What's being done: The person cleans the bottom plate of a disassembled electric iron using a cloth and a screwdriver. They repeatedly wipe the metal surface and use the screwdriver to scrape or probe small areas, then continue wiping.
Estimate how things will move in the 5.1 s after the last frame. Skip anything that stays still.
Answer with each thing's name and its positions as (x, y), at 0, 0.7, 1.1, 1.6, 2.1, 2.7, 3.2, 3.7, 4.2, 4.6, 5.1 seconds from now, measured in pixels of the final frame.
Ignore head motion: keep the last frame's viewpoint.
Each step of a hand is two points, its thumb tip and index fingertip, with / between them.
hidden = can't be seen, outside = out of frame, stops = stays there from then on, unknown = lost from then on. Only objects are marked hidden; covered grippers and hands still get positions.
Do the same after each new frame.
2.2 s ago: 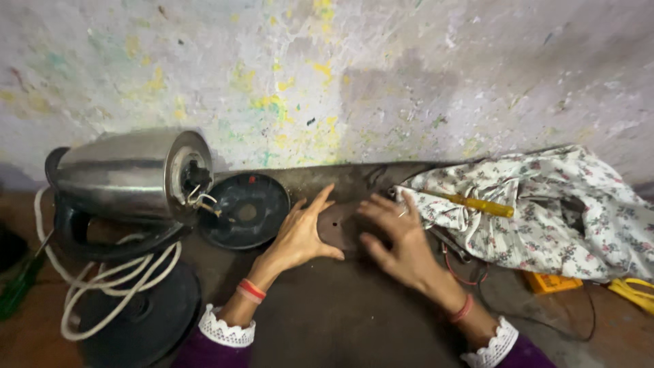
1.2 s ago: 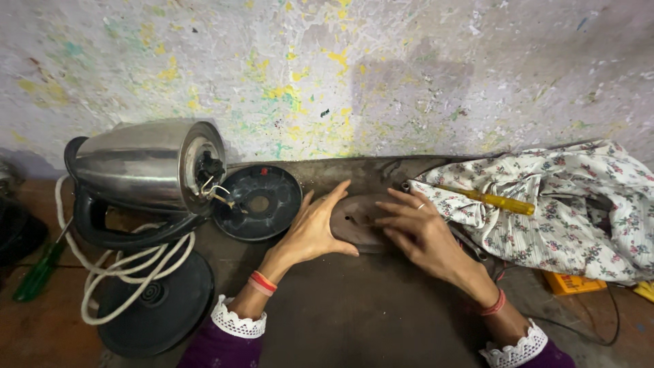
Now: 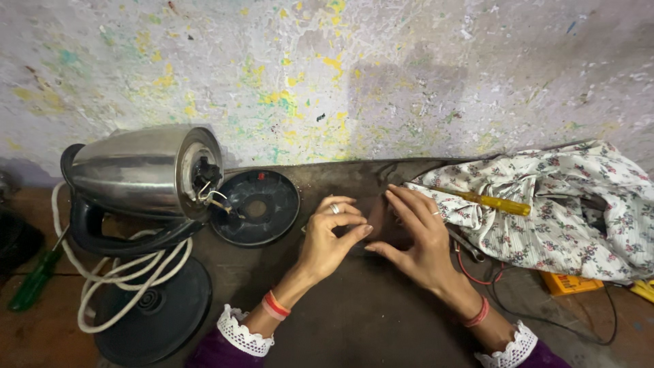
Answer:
left hand: (369, 231)/(366, 223) (373, 237)/(369, 221) (365, 226)/(357, 221) (363, 223)/(354, 224) (379, 251)/(359, 189) (372, 252)/(354, 187) stops
right hand: (370, 245)/(388, 193) (375, 244)/(377, 229) (369, 247)/(385, 216) (370, 253)/(371, 230) (397, 217)/(396, 207) (374, 232)/(375, 218) (374, 229)/(373, 214) (374, 226)/(374, 215) (382, 227)/(380, 222) (383, 220)/(384, 217) (408, 218)/(408, 211)

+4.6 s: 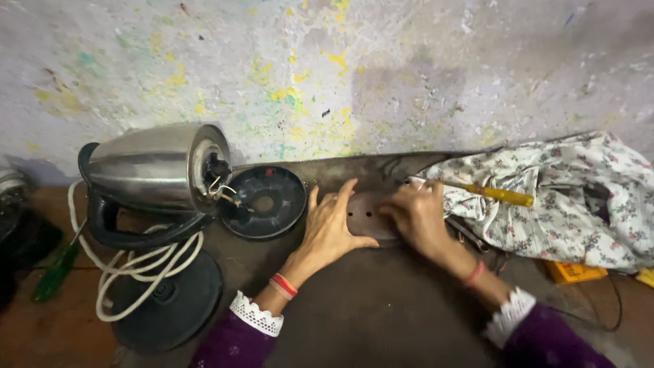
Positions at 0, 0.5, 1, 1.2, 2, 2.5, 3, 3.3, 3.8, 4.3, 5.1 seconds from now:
yellow-handled screwdriver: (485, 192) (485, 192) (473, 185) (476, 186) (426, 251) (413, 293) stops
white floral cloth: (553, 201) (553, 201) (553, 201) (553, 201) (553, 201) (553, 201) (563, 197) (562, 199) (549, 208) (543, 207) (538, 209)
left hand: (375, 245)/(353, 177) (375, 245)/(353, 179) (376, 244)/(355, 181) (378, 243)/(356, 181) (346, 195)/(328, 163) (361, 214)/(353, 186) (376, 242)/(356, 182) (375, 245)/(354, 181) (371, 248)/(352, 178) (370, 247)/(350, 177) (373, 246)/(348, 173)
right hand: (385, 211)/(386, 208) (410, 208)/(409, 201) (470, 191)/(467, 182) (478, 194)/(475, 183) (445, 258)/(435, 242) (431, 236)/(429, 232) (448, 203)/(442, 191) (482, 186)/(467, 165) (359, 258)/(366, 193) (373, 271)/(375, 209) (358, 257)/(356, 197)

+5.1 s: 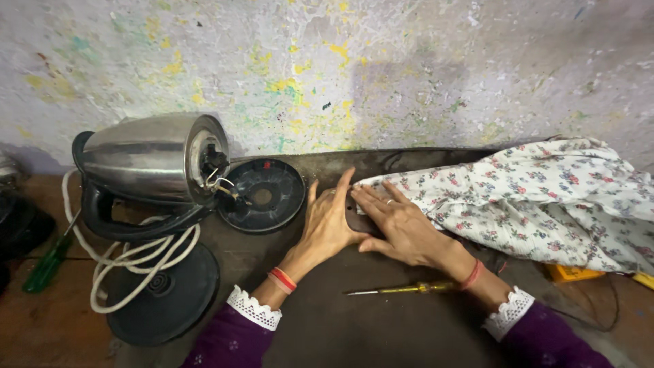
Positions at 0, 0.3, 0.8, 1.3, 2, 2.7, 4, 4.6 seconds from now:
white floral cloth: (542, 205) (541, 205) (540, 201) (547, 206) (546, 206) (539, 204) (553, 206) (555, 208)
right hand: (358, 252)/(357, 191) (377, 284)/(367, 221) (359, 273)/(351, 206) (363, 247)/(369, 183) (371, 255)/(379, 188) (378, 243)/(368, 186) (426, 193)/(428, 184) (419, 212)/(419, 207)

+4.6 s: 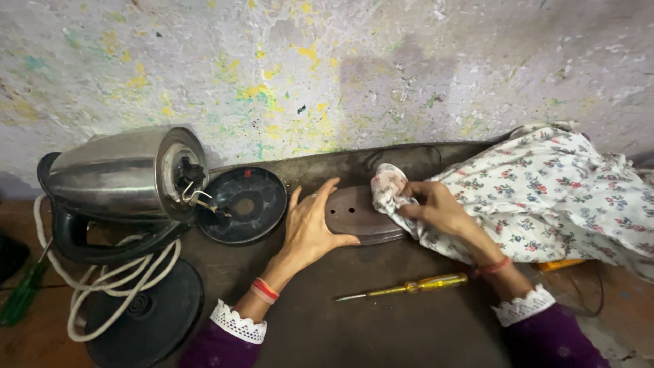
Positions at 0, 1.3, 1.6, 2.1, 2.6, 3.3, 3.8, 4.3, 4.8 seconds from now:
white floral cloth: (531, 198) (556, 201) (558, 201) (558, 195) stops
metal wrench: hidden (426, 205) (426, 205) (426, 205) (426, 205) (426, 205) (430, 207) (450, 186) (439, 189)
right hand: (400, 211)/(401, 205) (579, 163)/(578, 154) (517, 164)/(516, 164) (466, 168)/(476, 157) (426, 223)/(424, 213) (443, 205)/(450, 197) (437, 216)/(445, 204) (458, 195)/(457, 188) (436, 213)/(437, 198)

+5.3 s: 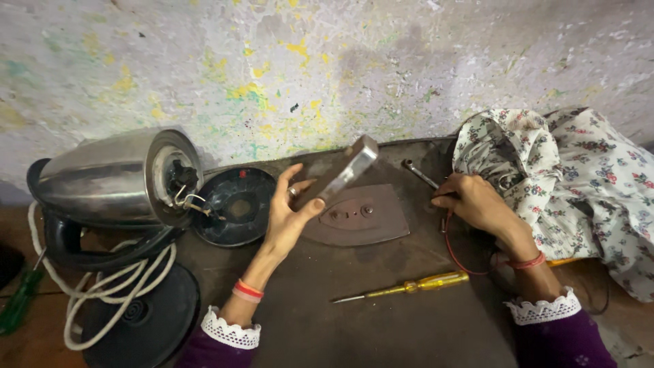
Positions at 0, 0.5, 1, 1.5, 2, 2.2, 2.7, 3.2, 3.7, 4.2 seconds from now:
brown metal iron plate with holes: (335, 178) (339, 181) (357, 205) (358, 210) (354, 193) (362, 200) (352, 198) (359, 213) (359, 213) (358, 204)
left hand: (324, 203)/(300, 165) (332, 212)/(296, 164) (352, 243)/(328, 178) (344, 249)/(324, 178) (312, 189)/(301, 165) (304, 184)/(304, 178) (311, 209)/(300, 167) (343, 242)/(321, 186) (347, 246)/(330, 186) (346, 235)/(317, 172)
right hand: (438, 201)/(438, 194) (436, 202)/(436, 195) (435, 202)/(435, 195) (391, 237)/(388, 172) (419, 172)/(401, 169) (421, 168)/(399, 177) (399, 230)/(392, 168) (418, 218)/(408, 175) (440, 231)/(440, 216) (438, 222)/(440, 207)

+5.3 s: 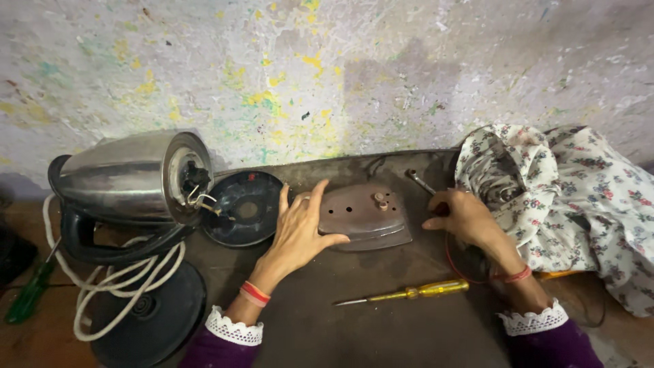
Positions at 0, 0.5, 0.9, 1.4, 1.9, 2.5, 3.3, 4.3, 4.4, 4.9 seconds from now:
left hand: (346, 241)/(323, 179) (346, 244)/(328, 185) (349, 243)/(331, 186) (351, 239)/(334, 188) (351, 243)/(336, 191) (351, 243)/(338, 200) (350, 248)/(335, 188) (356, 248)/(333, 178) (357, 247)/(334, 177) (353, 240)/(326, 174)
right hand: (428, 223)/(435, 208) (425, 202)/(424, 191) (446, 210)/(444, 202) (425, 197)/(424, 186) (364, 223)/(352, 215) (443, 221)/(440, 209) (439, 196)/(441, 185) (359, 210)/(361, 201) (358, 208)/(360, 198) (386, 179)/(383, 172)

